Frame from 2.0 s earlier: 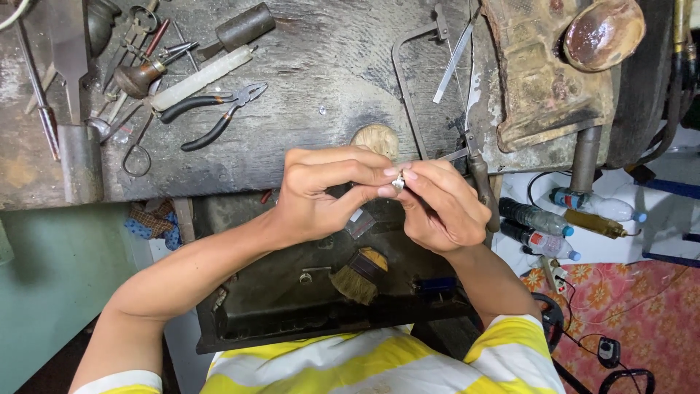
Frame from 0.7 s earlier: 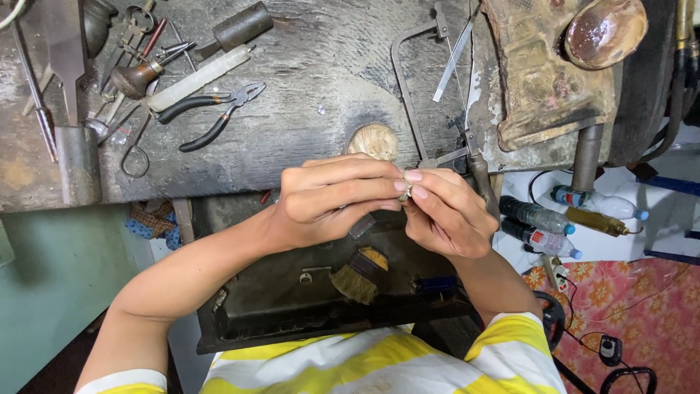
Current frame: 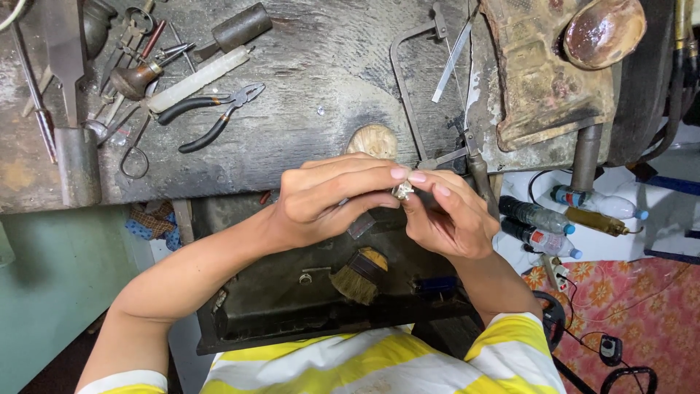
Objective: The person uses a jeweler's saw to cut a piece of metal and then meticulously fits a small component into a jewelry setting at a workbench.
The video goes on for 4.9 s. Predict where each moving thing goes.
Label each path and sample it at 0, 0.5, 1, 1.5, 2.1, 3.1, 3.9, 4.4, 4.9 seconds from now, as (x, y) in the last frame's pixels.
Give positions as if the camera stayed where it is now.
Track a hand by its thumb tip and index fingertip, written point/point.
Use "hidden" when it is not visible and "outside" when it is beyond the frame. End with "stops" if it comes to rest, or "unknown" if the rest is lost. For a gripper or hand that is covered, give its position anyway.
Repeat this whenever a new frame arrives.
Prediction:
silver ring with pronged setting: (404, 190) (402, 187) (399, 176) (398, 174) (399, 173) (397, 171) (388, 164) (389, 157) (391, 153)
left hand: (396, 196)/(401, 176) (396, 192)/(402, 170) (392, 182)/(392, 146) (395, 183)/(390, 142) (396, 182)/(392, 141) (390, 177)/(391, 137) (391, 172)/(387, 147) (386, 170)/(386, 142) (387, 171)/(387, 139)
right hand: (403, 189)/(432, 182) (405, 187)/(435, 179) (395, 186)/(436, 170) (404, 187)/(421, 169) (403, 178)/(410, 164) (401, 174)/(405, 174) (401, 166)/(403, 164) (402, 161)/(402, 158) (397, 158)/(404, 154)

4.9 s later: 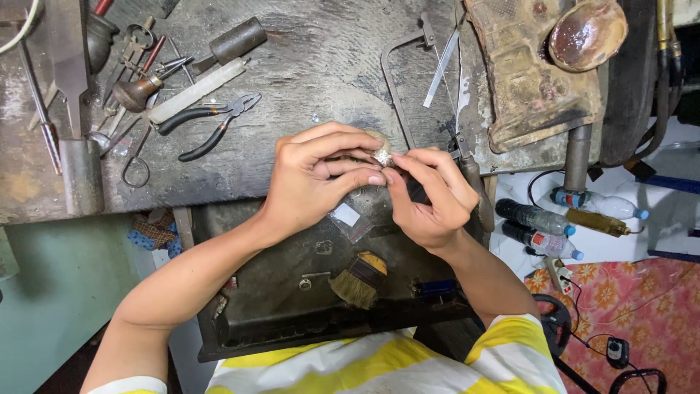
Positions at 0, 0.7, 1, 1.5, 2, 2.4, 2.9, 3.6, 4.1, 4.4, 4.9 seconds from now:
silver ring with pronged setting: (383, 156) (401, 161) (514, 138) (521, 130) (522, 132) (537, 161) (403, 229) (342, 219) (341, 217) stops
left hand: (380, 174)/(379, 142) (386, 177)/(383, 140) (382, 171)/(379, 137) (382, 166)/(379, 136) (380, 165)/(378, 134) (377, 162)/(374, 133) (381, 184)/(381, 167) (337, 229)/(338, 207) (334, 221)/(338, 210) (336, 222)/(338, 212) (336, 218)/(340, 206)
right hand: (389, 161)/(396, 157) (408, 166)/(413, 166) (520, 145)/(525, 147) (524, 137)/(528, 137) (525, 138)/(528, 138) (540, 167)/(545, 167) (411, 232)/(413, 232) (348, 224)/(351, 221) (346, 222)/(348, 217) (347, 221)/(348, 216) (344, 215)/(344, 211)

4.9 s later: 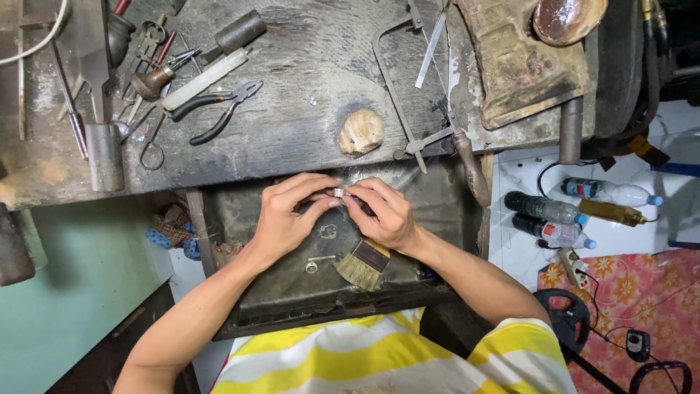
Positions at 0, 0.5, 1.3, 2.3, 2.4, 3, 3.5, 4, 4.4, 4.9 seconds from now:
silver ring with pronged setting: (338, 193) (341, 191) (343, 192) (374, 184) (389, 185) (414, 179) (415, 177) (419, 178) stops
left hand: (336, 196)/(339, 184) (342, 197)/(342, 183) (336, 191)/(339, 180) (334, 193)/(337, 177) (329, 191)/(332, 176) (329, 193)/(331, 177) (329, 195)/(332, 179) (328, 220)/(333, 206) (308, 278)/(317, 270) (318, 184)/(318, 162)
right hand: (345, 195)/(345, 191) (348, 194)/(348, 191) (351, 194)/(349, 191) (380, 190)/(380, 188) (395, 189)/(396, 188) (414, 184)/(415, 186) (415, 186)/(416, 188) (415, 188)/(418, 187) (419, 195)/(437, 222) (390, 235)/(395, 236)

